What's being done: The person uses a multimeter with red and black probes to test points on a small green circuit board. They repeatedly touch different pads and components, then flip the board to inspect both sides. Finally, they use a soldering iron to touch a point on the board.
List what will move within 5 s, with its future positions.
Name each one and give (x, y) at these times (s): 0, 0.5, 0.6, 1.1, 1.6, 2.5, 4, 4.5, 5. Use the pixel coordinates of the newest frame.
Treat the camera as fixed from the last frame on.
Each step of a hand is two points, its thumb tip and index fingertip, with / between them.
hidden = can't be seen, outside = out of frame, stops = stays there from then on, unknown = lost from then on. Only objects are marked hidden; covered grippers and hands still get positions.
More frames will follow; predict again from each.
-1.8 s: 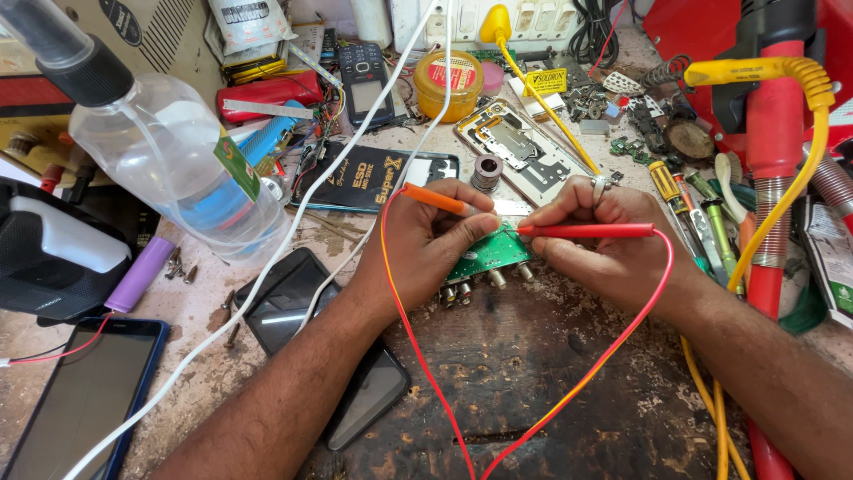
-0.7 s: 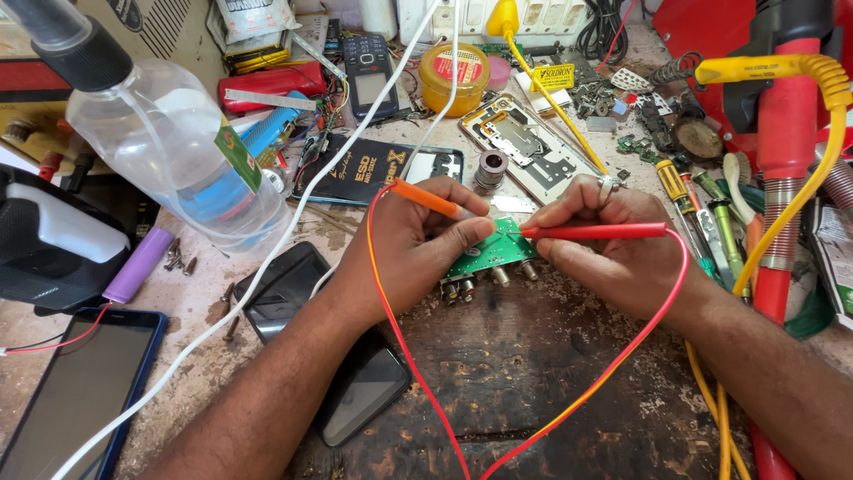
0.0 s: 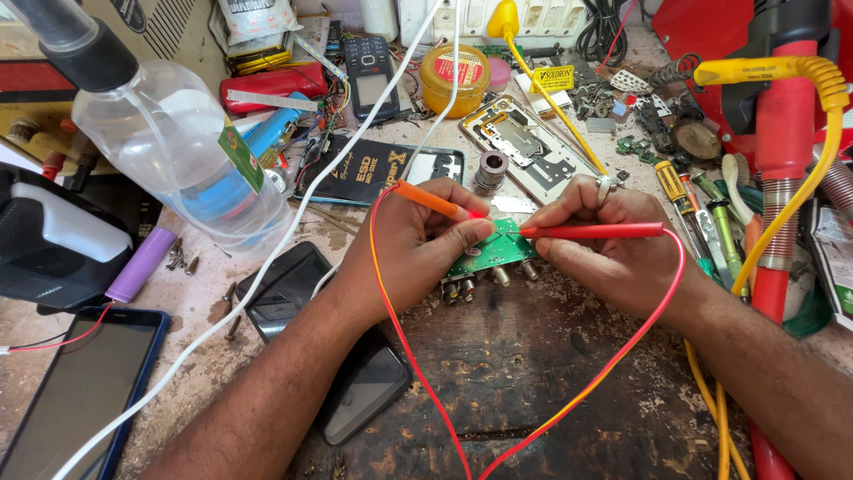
small green circuit board: (490, 252) (483, 252) (481, 251) (490, 241) (498, 208) (503, 203) (513, 154) (519, 146) (520, 146)
orange test probe: (435, 203) (417, 186) (409, 180) (361, 183) (492, 275) (479, 303) (480, 339) (493, 343) (491, 327)
red test probe: (593, 231) (576, 253) (572, 251) (584, 215) (616, 206) (628, 207) (647, 229) (642, 239) (642, 240)
left hand: (487, 230)/(482, 222) (479, 207)/(476, 205) (473, 196)/(470, 192) (438, 152)/(428, 159) (528, 250)/(522, 228) (529, 254)/(518, 229) (512, 242)/(499, 226) (487, 246)/(508, 204) (494, 237)/(500, 209)
right hand: (544, 249)/(540, 236) (534, 295)/(537, 246) (535, 290)/(536, 242) (535, 213)/(538, 202) (568, 193)/(565, 193) (584, 189)/(582, 186) (587, 207)/(597, 191) (579, 218)/(593, 200) (579, 219)/(593, 206)

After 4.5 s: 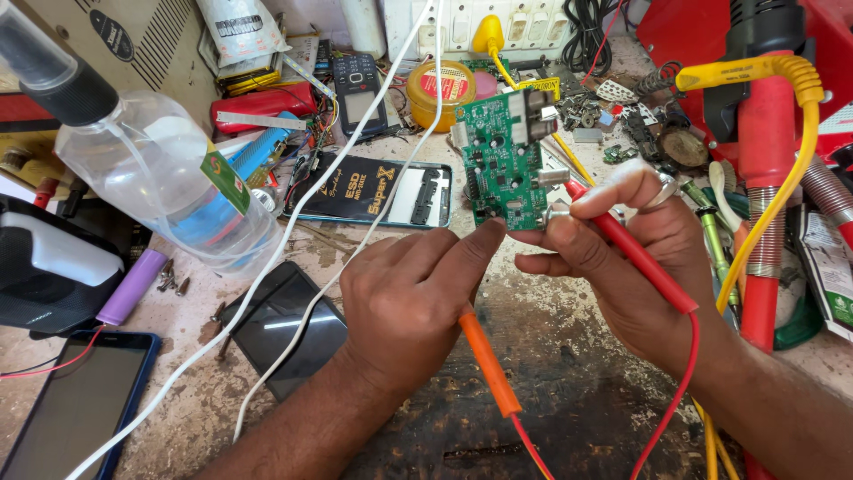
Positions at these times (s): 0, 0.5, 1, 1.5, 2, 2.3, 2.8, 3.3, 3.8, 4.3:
small green circuit board: (504, 160) (505, 160) (501, 162) (492, 168) (466, 235) (463, 256) stops
orange test probe: (485, 356) (483, 340) (487, 334) (475, 322) (283, 304) (359, 256) (365, 242) (414, 272) (417, 263) (419, 263)
red test probe: (632, 248) (632, 249) (631, 242) (623, 238) (574, 276) (565, 282) (620, 217) (591, 273) (582, 274) (581, 273)
left hand: (478, 258)/(496, 217) (485, 249)/(489, 222) (483, 246)/(489, 217) (502, 243)/(490, 203) (345, 182)/(408, 205) (465, 194)/(432, 205) (460, 211)/(472, 205) (470, 281)/(464, 258) stops
right hand: (569, 229)/(582, 210) (569, 230)/(582, 216) (568, 222)/(578, 209) (562, 222)/(573, 206) (525, 271)/(538, 248) (524, 316)/(524, 257) (597, 201)/(557, 195) (547, 284)/(545, 262) (543, 282)/(537, 263) (542, 284)/(533, 264)

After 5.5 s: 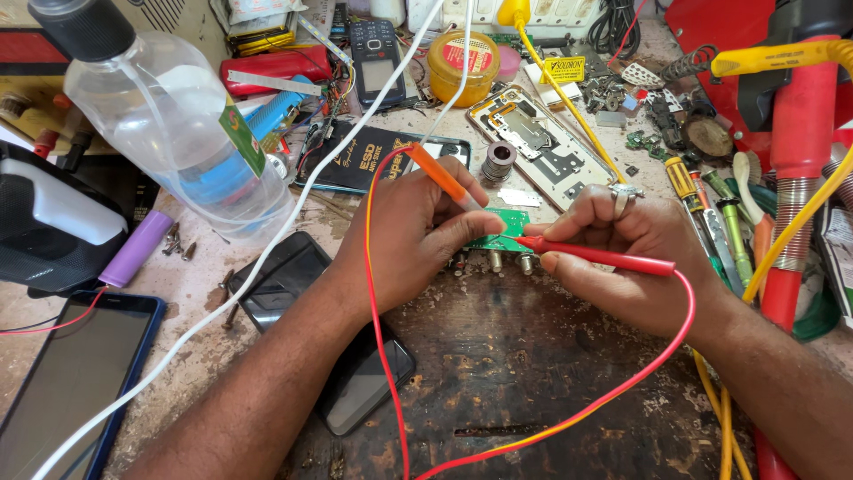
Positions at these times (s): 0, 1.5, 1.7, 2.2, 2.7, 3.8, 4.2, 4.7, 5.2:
orange test probe: (441, 177) (406, 158) (408, 170) (413, 170) (412, 175) (413, 169) (417, 169) (418, 166) (413, 172)
red test probe: (597, 256) (609, 243) (585, 245) (566, 251) (560, 250) (557, 255) (554, 253) (554, 253) (584, 250)
left hand: (499, 226)/(476, 209) (465, 205)/(440, 199) (465, 210)/(445, 199) (465, 212)/(443, 203) (463, 214)/(440, 198) (469, 210)/(440, 202) (468, 211)/(442, 205) (470, 209)/(441, 202) (473, 217)/(450, 217)
right hand: (554, 264)/(548, 247) (558, 249)/(568, 229) (538, 254)/(545, 236) (524, 262)/(528, 258) (518, 261)/(517, 259) (515, 271)/(514, 259) (512, 269)/(514, 250) (513, 269)/(512, 255) (538, 256)/(541, 252)

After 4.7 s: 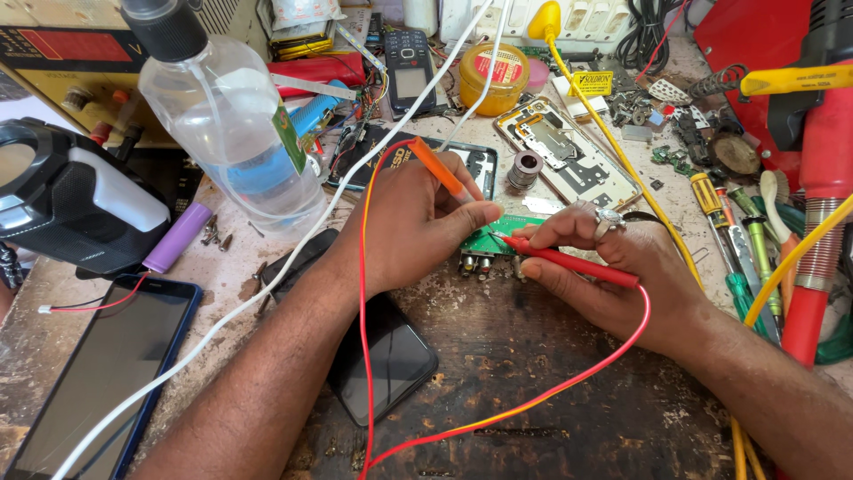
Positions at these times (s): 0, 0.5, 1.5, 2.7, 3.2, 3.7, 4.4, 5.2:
orange test probe: (443, 172) (438, 177) (431, 172) (430, 170) (437, 173) (442, 173) (443, 170) (467, 217)
red test probe: (573, 263) (604, 261) (601, 260) (575, 240) (582, 243) (580, 243) (572, 252) (643, 207)
left hand: (492, 215)/(463, 208) (495, 223)/(472, 223) (491, 218)/(469, 219) (483, 209)/(458, 208) (499, 208)/(471, 214) (496, 210)/(467, 217) (498, 208)/(469, 211) (494, 181)/(478, 159)
right hand: (531, 277)/(531, 263) (557, 265)/(560, 262) (555, 266)/(554, 263) (538, 253)/(530, 235) (542, 255)/(538, 237) (542, 258)/(542, 240) (536, 266)/(537, 244) (610, 211)/(594, 184)

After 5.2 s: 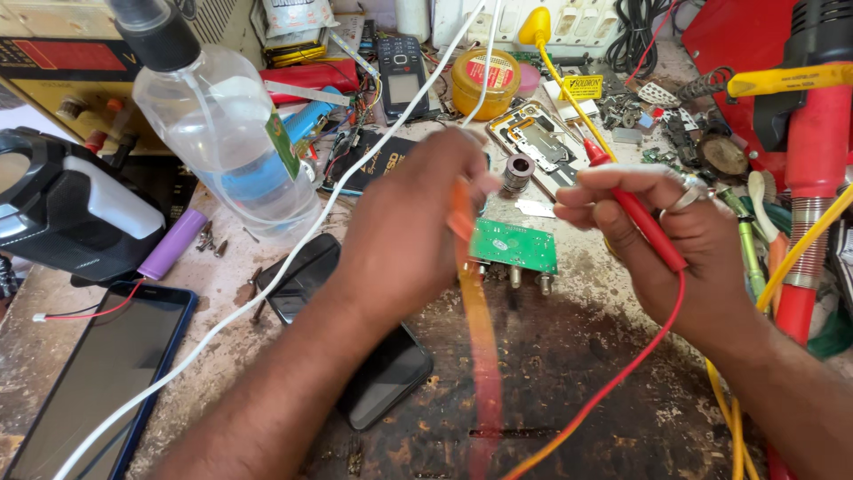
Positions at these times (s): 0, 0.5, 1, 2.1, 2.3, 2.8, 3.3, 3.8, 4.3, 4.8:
small green circuit board: (510, 247) (510, 247) (516, 240) (565, 234) (598, 238) (599, 221) (587, 221) (590, 238) (586, 267) (574, 277)
orange test probe: (461, 220) (644, 171) (651, 200) hidden hidden hidden hidden hidden hidden (636, 177)
red test probe: (634, 208) (692, 190) (658, 171) (649, 169) stops
left hand: (487, 185)/(471, 163) (515, 225)/(478, 152) (481, 222)/(465, 183) (536, 262)/(560, 204) (534, 257)/(584, 197) (579, 322)/(579, 216) (519, 263)/(574, 230) (556, 270)/(581, 225) (610, 370)/(593, 189) (606, 356)/(602, 198)
right hand: (603, 213)/(586, 186) (648, 193)/(653, 190) (715, 191)/(678, 137) (581, 249)/(589, 218) (580, 257)/(601, 224) (597, 249)/(628, 228) (589, 250)/(614, 239) (596, 253)/(619, 232) (601, 256)/(611, 232) (582, 284)/(596, 242)

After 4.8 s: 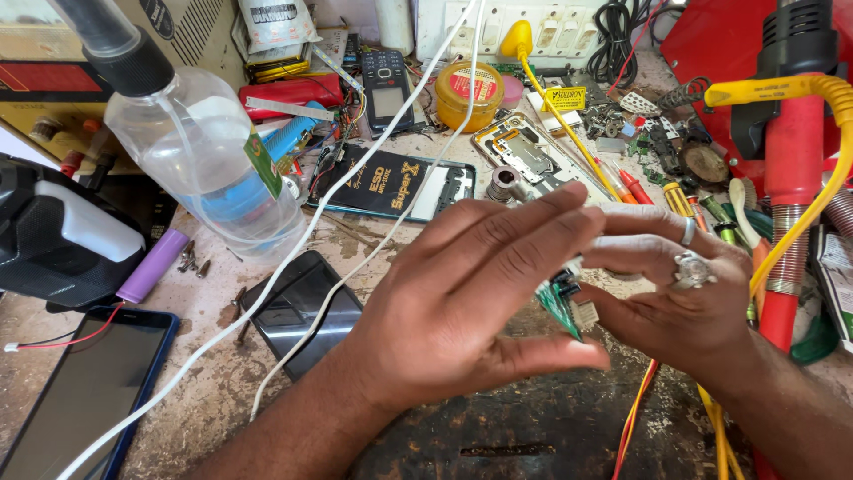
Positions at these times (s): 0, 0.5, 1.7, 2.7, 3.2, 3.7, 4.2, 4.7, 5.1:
small green circuit board: (560, 293) (549, 269) (548, 218) (558, 219) (544, 232) (533, 271) (518, 259) (530, 259) (538, 250)
left hand: (596, 368)/(587, 212) (587, 358)/(559, 191) (556, 305)/(536, 169) (552, 277)/(544, 204) (544, 278)/(544, 238) (527, 246)/(534, 236) (512, 245)/(514, 240) (504, 239)/(518, 231) (517, 240)/(516, 223)
right hand: (572, 293)/(583, 252) (569, 286)/(575, 266) (594, 247)/(624, 191) (600, 246)/(618, 197) (585, 281)/(585, 225) (543, 340)/(548, 211) (530, 292)/(545, 205) (518, 323)/(531, 208) (570, 294)/(549, 227)

